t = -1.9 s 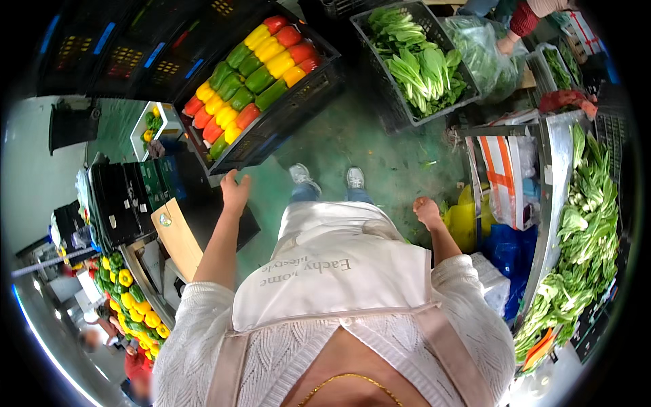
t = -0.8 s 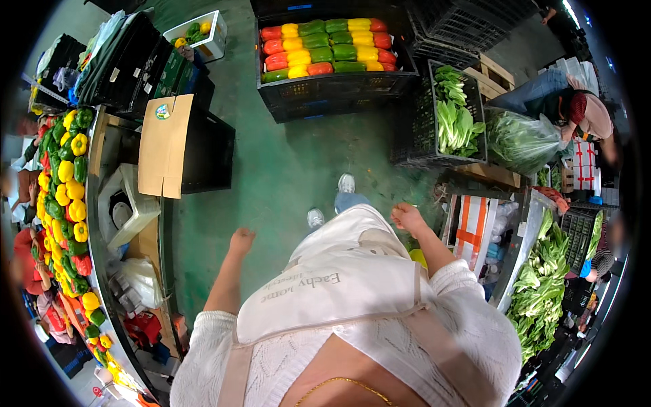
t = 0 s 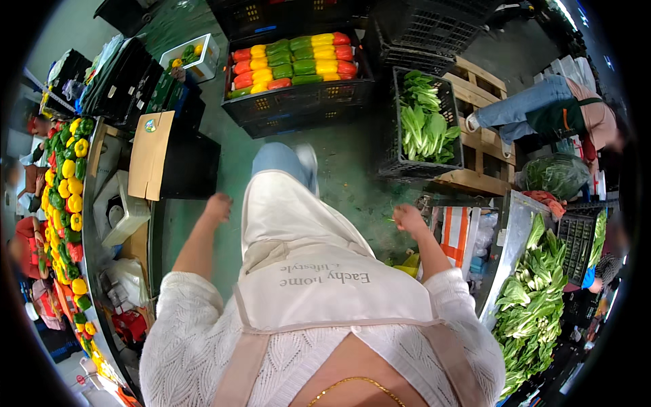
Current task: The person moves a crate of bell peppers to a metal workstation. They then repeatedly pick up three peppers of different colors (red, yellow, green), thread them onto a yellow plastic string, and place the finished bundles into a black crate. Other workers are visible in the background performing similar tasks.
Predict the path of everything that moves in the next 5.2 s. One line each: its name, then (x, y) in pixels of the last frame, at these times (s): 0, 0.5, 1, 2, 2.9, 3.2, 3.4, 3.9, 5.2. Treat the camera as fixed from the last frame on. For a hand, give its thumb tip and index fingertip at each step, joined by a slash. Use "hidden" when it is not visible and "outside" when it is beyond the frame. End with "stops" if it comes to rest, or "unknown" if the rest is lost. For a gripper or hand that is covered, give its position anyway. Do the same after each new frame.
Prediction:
black crate full of bundled peppers: (295, 71) (295, 71) (295, 71) (295, 71) (294, 85) (295, 87) (295, 88) (296, 91) (292, 75)
left hand: (232, 200)/(230, 200) (253, 224)/(253, 223) (257, 230)/(258, 231) (208, 116)/(218, 126) (232, 88)/(240, 95) (233, 87)/(241, 94) (232, 88)/(240, 94) (235, 91)/(243, 97) (228, 85)/(223, 93)
right hand: (394, 211)/(394, 212) (412, 231)/(410, 231) (410, 203)/(407, 200) (406, 97)/(404, 106) (372, 90)/(368, 93) (370, 95)/(365, 98) (370, 96)/(365, 100) (374, 90)/(369, 95) (361, 58)/(366, 63)

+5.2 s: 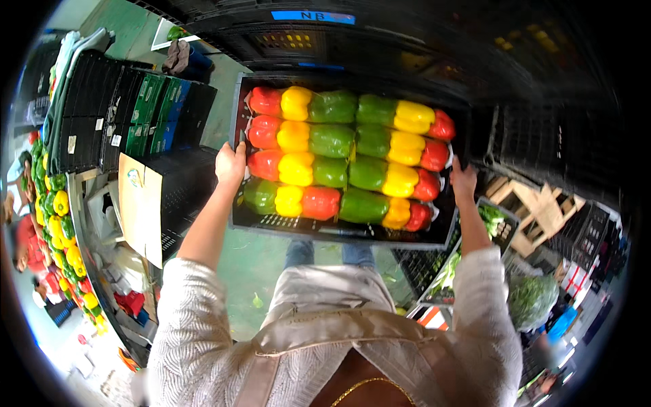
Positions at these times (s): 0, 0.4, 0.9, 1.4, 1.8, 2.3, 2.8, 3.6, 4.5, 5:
black crate full of bundled peppers: (348, 161) (345, 165) (345, 178) (342, 181) (340, 177) (348, 165) (348, 165) (348, 165) (348, 165) hidden
left hand: (242, 143)/(236, 148) (242, 150)/(224, 134) (228, 188)/(225, 181) (231, 191)/(228, 181) (228, 191)/(223, 187) (211, 293)/(210, 294) (250, 296)/(253, 291) (236, 308)/(239, 305) (251, 326)/(255, 320) (260, 336)/(261, 333)
right hand: (453, 158)/(455, 164) (440, 220)/(457, 216) (441, 219)/(440, 217) (447, 229)/(444, 228) (437, 218)/(439, 218) (367, 299)/(370, 298) (398, 318)/(396, 317) (390, 310)/(388, 310) (260, 285)/(262, 279) (198, 283)/(199, 275)

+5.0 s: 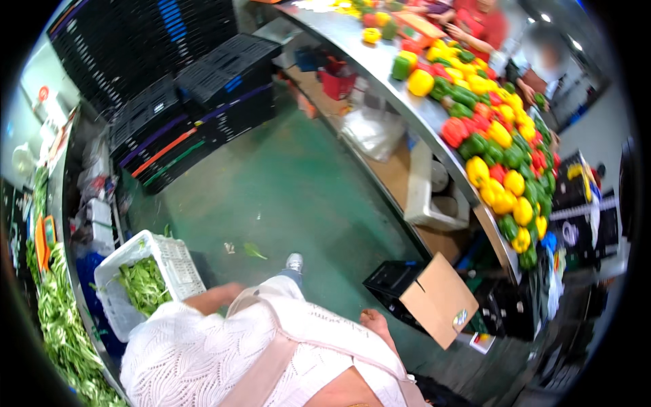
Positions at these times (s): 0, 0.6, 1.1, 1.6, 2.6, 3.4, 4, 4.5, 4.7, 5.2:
black folding crate: (229, 69) (229, 69) (229, 69) (224, 68) (221, 60) (232, 73) (230, 67) (224, 55) stops
left hand: (247, 299)/(247, 294) (280, 146)/(277, 148) (230, 145)/(231, 151) (224, 87)/(222, 90) (248, 53)/(242, 60) (243, 86)/(240, 85) (224, 84)/(222, 88) (183, 85)/(171, 87) (176, 85)/(171, 87) (175, 80)/(169, 81)
right hand: (361, 316)/(363, 313) (363, 204)/(364, 206) (302, 80)/(302, 79) (233, 61)/(232, 60) (203, 40)/(198, 38) (256, 67)/(247, 71) (247, 56)/(248, 57) (264, 22)/(265, 18) (264, 23)/(266, 26) (269, 28)/(272, 28)

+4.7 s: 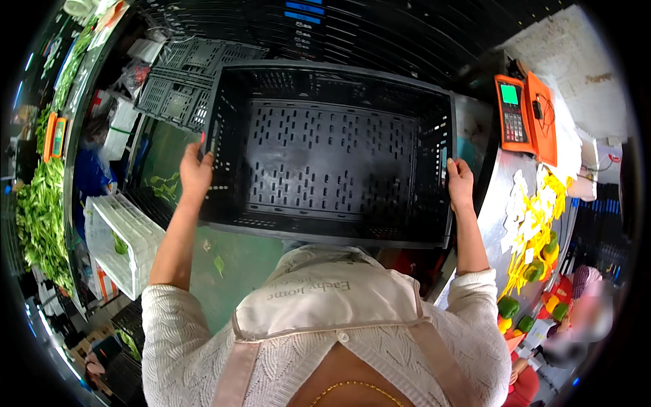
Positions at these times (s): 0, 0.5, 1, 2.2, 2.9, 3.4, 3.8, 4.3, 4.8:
black folding crate: (331, 158) (333, 154) (345, 154) (348, 147) stops
yellow mesh sleeve with white tag: hidden hidden hidden (510, 228) (472, 354) (432, 331) (425, 310) stops
netted bundle of three peppers: (536, 269) (536, 269) (536, 269) (536, 269) (536, 269) (536, 269) (539, 273) (531, 262) (533, 294)
left hand: (209, 153)/(204, 144) (220, 129)/(213, 116) (230, 126)/(219, 99) (501, 236)/(504, 229) (465, 355)/(465, 352) (454, 300)/(455, 294) (530, 283)/(538, 267) (533, 272)/(543, 255) (551, 285)/(543, 295)
right hand: (449, 160)/(446, 163) (441, 177)/(448, 172) (441, 264)/(449, 260) (412, 340)/(412, 338) (464, 352)/(477, 351) (411, 377)/(413, 374) (422, 325)/(431, 323) stops

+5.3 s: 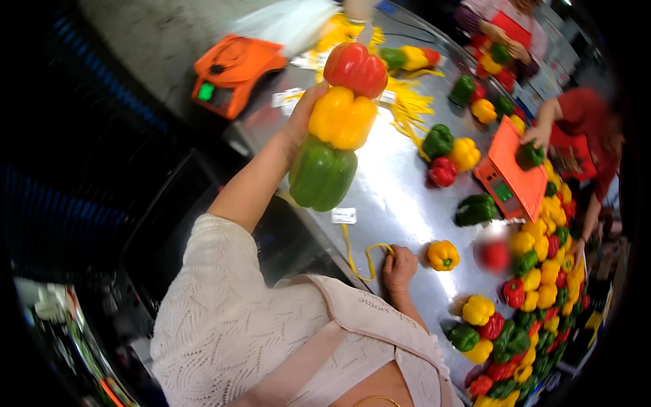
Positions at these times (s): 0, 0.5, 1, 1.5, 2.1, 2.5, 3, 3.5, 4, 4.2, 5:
yellow mesh sleeve with white tag: (362, 277) (373, 267) (379, 265) (391, 277) (360, 275) (355, 262) (371, 244) (374, 247) (377, 256) (381, 252) (399, 261)
netted bundle of three peppers: (341, 122) (231, 196) (190, 210) (209, 204) (200, 204) hidden hidden hidden (199, 201) stops
netted bundle of three peppers: (410, 58) (410, 58) (410, 58) (410, 58) (410, 58) (410, 58) (410, 58) (425, 32) (221, 137) (174, 201) (214, 221)
left hand: (323, 82)/(354, 89) (196, 159)/(234, 150) (200, 204)/(183, 191) (219, 204)/(211, 189) (198, 193)/(181, 184) (294, 99)/(276, 70) (415, 74)/(413, 47) (419, 18)/(429, 33) (226, 144)/(217, 114) (183, 217)/(163, 188) (225, 234)/(213, 210)
right hand: (391, 255)/(392, 248) (396, 248)/(395, 242) (399, 248)/(399, 241) (407, 254)/(409, 248) (393, 255)/(395, 249) (393, 227)/(394, 222) (389, 241)/(391, 232) (392, 234)/(395, 228) (402, 219)/(402, 212) (403, 215)/(404, 209) (416, 221)/(422, 214)

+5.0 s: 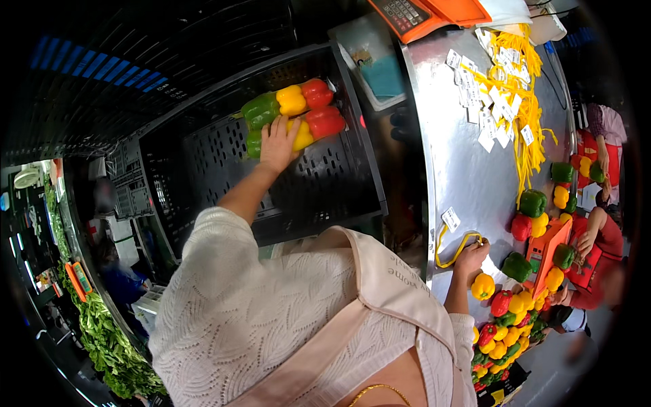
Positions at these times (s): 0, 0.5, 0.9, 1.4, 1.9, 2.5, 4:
yellow mesh sleeve with white tag: (445, 264) (441, 263) (440, 265) (430, 255) (462, 293) (462, 314) (482, 313)
netted bundle of three peppers: (296, 133) (285, 142) (291, 136) (308, 140) (406, 238) (406, 238) hidden
left hand: (297, 150)/(299, 119) (283, 163)/(280, 131) (289, 156)/(288, 124) (312, 131)/(304, 97) (465, 292)/(470, 290) (466, 315)/(466, 311) (494, 307)/(490, 307)
right hand: (478, 243)/(484, 240) (478, 243)/(482, 240) (477, 245)/(482, 241) (475, 248)/(474, 245) (463, 304)/(464, 303) (470, 321)/(475, 317) (493, 321)/(496, 315)

